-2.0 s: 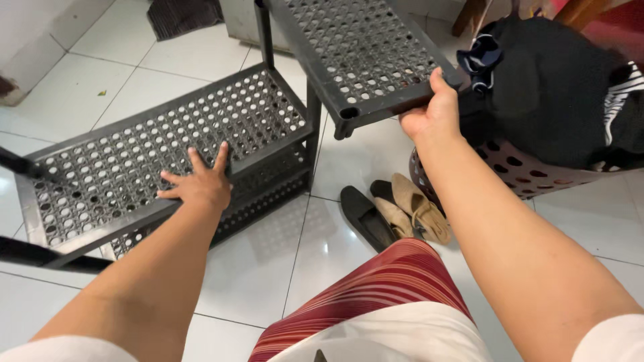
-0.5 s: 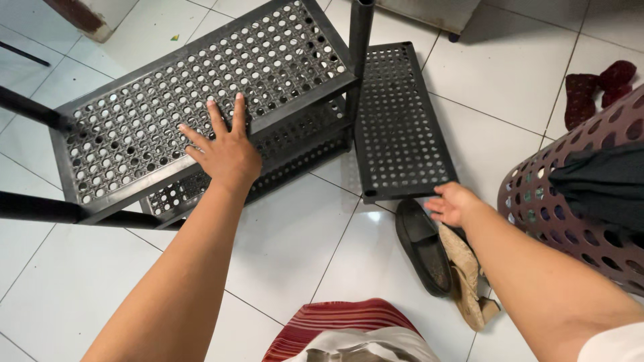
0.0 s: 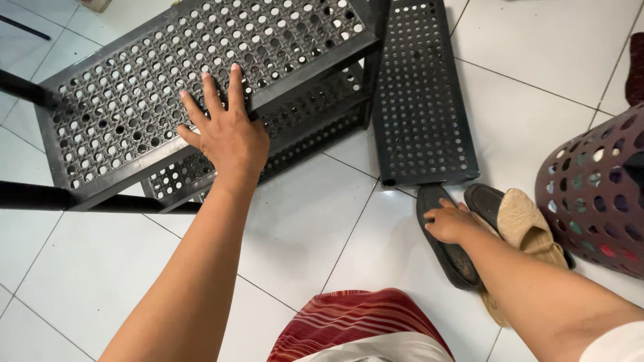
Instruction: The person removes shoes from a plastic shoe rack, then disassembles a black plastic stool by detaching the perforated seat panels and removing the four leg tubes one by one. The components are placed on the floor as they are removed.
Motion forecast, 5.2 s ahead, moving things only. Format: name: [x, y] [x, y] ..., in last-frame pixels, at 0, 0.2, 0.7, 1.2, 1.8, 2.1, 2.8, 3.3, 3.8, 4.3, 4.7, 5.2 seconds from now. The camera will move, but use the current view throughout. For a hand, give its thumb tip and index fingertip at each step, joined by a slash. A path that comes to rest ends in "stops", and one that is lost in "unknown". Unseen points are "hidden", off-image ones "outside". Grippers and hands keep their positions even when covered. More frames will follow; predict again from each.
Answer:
black plastic shoe rack: [206, 90] [207, 91] [204, 94] [199, 81] [187, 95] [173, 110] [181, 113] [162, 111] [186, 103] [184, 114] [181, 107] [164, 119]
black plastic leg tube: [380, 15] [380, 15] [380, 15] [380, 15] [375, 36] [376, 82] [380, 64] [369, 64] [396, 50] [401, 50] [402, 42] [368, 92]
pile of black and beige shoes: [483, 241] [476, 246] [507, 256] [470, 280] stops
left hand: [252, 127]/[235, 67] [251, 126]/[235, 68] [252, 126]/[237, 72] [263, 128]/[238, 72] [276, 119]/[246, 92] [380, 146]/[358, 79] [380, 132]/[362, 84] [378, 127]/[362, 70] [381, 120]/[378, 80] [384, 119]/[378, 75] [393, 116]/[379, 72] [340, 154]/[348, 124]
right hand: [427, 226]/[425, 216] [411, 223]/[402, 217] [467, 267]/[458, 252] [399, 144]/[422, 122] [370, 60]/[374, 59] [361, 87]/[365, 91] [361, 77]/[366, 94] [365, 78]/[363, 78] [370, 61]/[379, 80] [375, 59]/[380, 76] [374, 59]/[378, 74] [365, 20]/[369, 21]

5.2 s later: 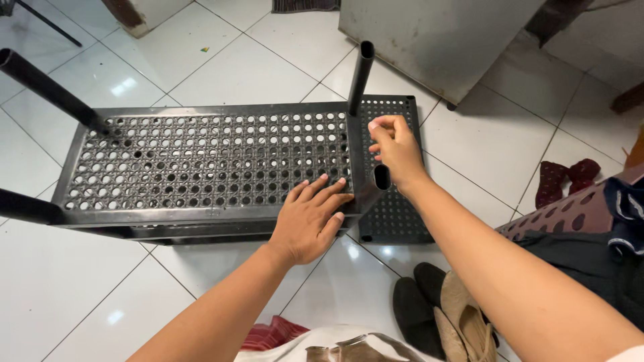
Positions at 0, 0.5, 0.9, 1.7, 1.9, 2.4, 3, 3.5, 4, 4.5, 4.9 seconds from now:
black plastic shoe rack: [211, 163] [228, 162] [227, 167] [214, 174] [210, 175] [201, 144] [220, 145] [201, 151] [193, 151] [201, 148] [200, 148]
black plastic leg tube: [360, 77] [366, 52] [360, 51] [368, 11] [383, 50] [421, 205] [383, 203] stops
black plastic leg tube: [371, 191] [371, 191] [371, 191] [371, 191] [371, 191] [371, 191] [371, 191] [366, 140] [358, 120] [363, 118] [366, 118]
left hand: [342, 216]/[350, 194] [353, 123]/[341, 86] [369, 127]/[365, 110] [369, 122]/[359, 114] [375, 133]/[353, 112] [357, 104]/[324, 78] [349, 164]/[346, 136] [358, 181]/[351, 140] [357, 168]/[353, 141] [360, 165]/[357, 137] [360, 166]/[358, 136]
right hand: [373, 124]/[374, 123] [362, 88]/[370, 83] [366, 88]/[373, 96] [374, 40]/[374, 49] [390, 68]/[392, 75] [412, 200]/[414, 205] [427, 202]/[426, 195] [372, 146]/[358, 136] [346, 125]/[351, 136] [355, 124]/[355, 134] [358, 126]/[355, 135]

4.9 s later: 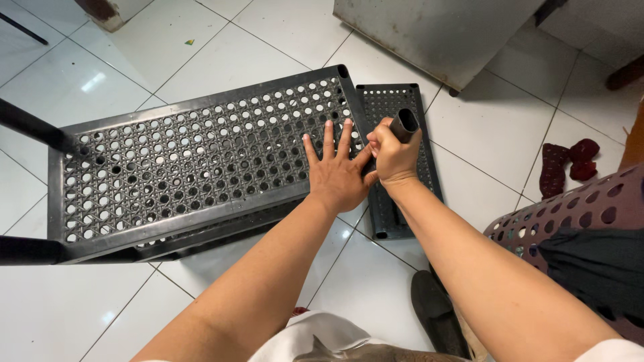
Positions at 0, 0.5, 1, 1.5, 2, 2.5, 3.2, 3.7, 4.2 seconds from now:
black plastic shoe rack: [204, 163] [200, 165] [197, 171] [199, 159] [199, 158] [198, 163] [224, 153] [223, 156] [216, 161]
black plastic leg tube: [399, 131] [402, 130] [385, 146] [397, 137] [399, 135] [451, 137] [450, 225] [474, 187] [474, 187]
left hand: [379, 174]/[374, 141] [381, 173]/[376, 138] [375, 175]/[364, 143] [364, 175]/[368, 147] stops
right hand: [377, 131]/[374, 141] [385, 121]/[383, 126] [371, 160]/[380, 142] [374, 171]/[376, 158] [385, 169]/[386, 157] [399, 158]/[425, 147] [438, 212]/[435, 210] [458, 226]/[447, 217] [433, 229]/[430, 217]

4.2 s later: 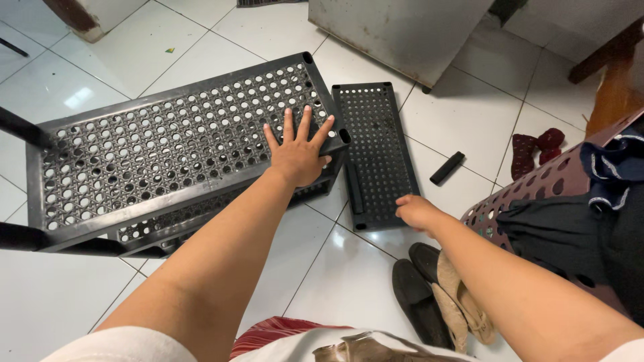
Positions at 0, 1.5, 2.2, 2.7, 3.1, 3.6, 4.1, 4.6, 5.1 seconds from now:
black plastic shoe rack: [186, 149] [204, 102] [240, 92] [243, 90] [238, 88] [242, 95] [245, 84] [253, 91] [258, 92]
black plastic leg tube: [20, 237] [93, 185] [196, 179] [198, 173] [187, 171] [173, 157] [366, 217] [368, 196] [368, 196]
black plastic leg tube: [24, 129] [24, 129] [24, 129] [24, 129] [24, 129] [24, 129] [24, 129] [24, 129] [114, 114]
left hand: [329, 160]/[332, 118] [134, 196]/[108, 190] [210, 183]/[205, 152] [216, 187]/[211, 148] [217, 185]/[209, 148] [219, 181]/[206, 151] [210, 174]/[166, 149] [181, 168]/[181, 167] [152, 136]/[112, 125]
right hand: [398, 213]/[396, 203] [259, 153]/[264, 134] [192, 193]/[204, 194] [195, 181]/[199, 191] [194, 181]/[201, 189] [198, 169]/[199, 167] [364, 197]/[366, 204] [407, 212]/[415, 196] [314, 160]/[322, 156]

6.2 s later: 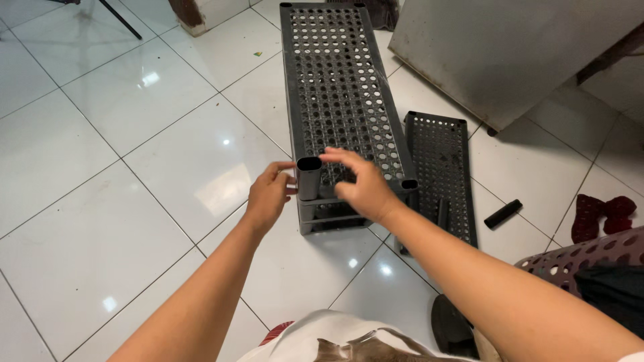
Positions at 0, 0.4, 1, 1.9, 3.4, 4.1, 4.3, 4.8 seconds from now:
black plastic shoe rack: [340, 96] [348, 98] [349, 99] [351, 96] [335, 98] [323, 121] [317, 125] [310, 125]
black plastic leg tube: [309, 177] [320, 180] [322, 178] [323, 164] [486, 241] [490, 252] stops
left hand: [288, 176]/[295, 168] [309, 183]/[310, 182] [314, 182]/[313, 186] [315, 176]/[315, 181] [410, 175]/[382, 132] [284, 225]/[246, 202] [306, 244]/[290, 226] [353, 235]/[339, 231]
right hand: [341, 188]/[327, 162] [295, 192]/[304, 195] [299, 190]/[304, 197] [296, 179]/[302, 186] [485, 256]/[483, 243] [389, 181]/[374, 199] [353, 188]/[349, 211] [350, 181]/[341, 207]

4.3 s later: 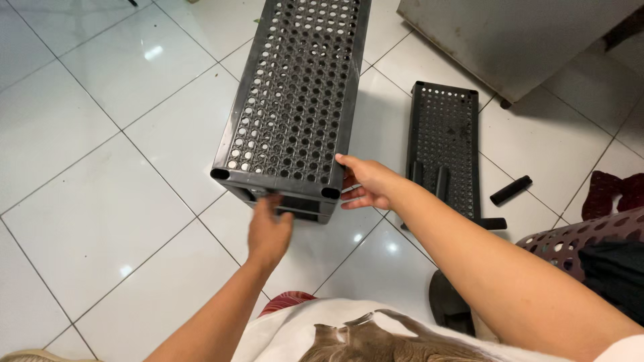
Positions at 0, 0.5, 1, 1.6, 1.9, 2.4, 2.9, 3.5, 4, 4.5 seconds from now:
black plastic shoe rack: [300, 88] [294, 89] [291, 87] [301, 86] [297, 84] [326, 86] [328, 85] [328, 86] [330, 85] [324, 84]
left hand: [290, 212]/[276, 194] [339, 203]/[326, 201] [340, 202]/[321, 198] [258, 184]/[236, 178] [259, 184]/[247, 178] [294, 188]/[288, 186] [296, 190]/[287, 191] [295, 191]/[284, 192] [292, 195]/[285, 190] [338, 215]/[321, 198]
right hand: [338, 156]/[334, 180] [335, 149]/[326, 175] [328, 152]/[323, 174] [344, 148]/[343, 165] [328, 152]/[332, 166] [293, 179]/[291, 184] [304, 166]/[301, 182] [305, 169]/[302, 186] [306, 169]/[302, 184] [399, 185]/[392, 188]

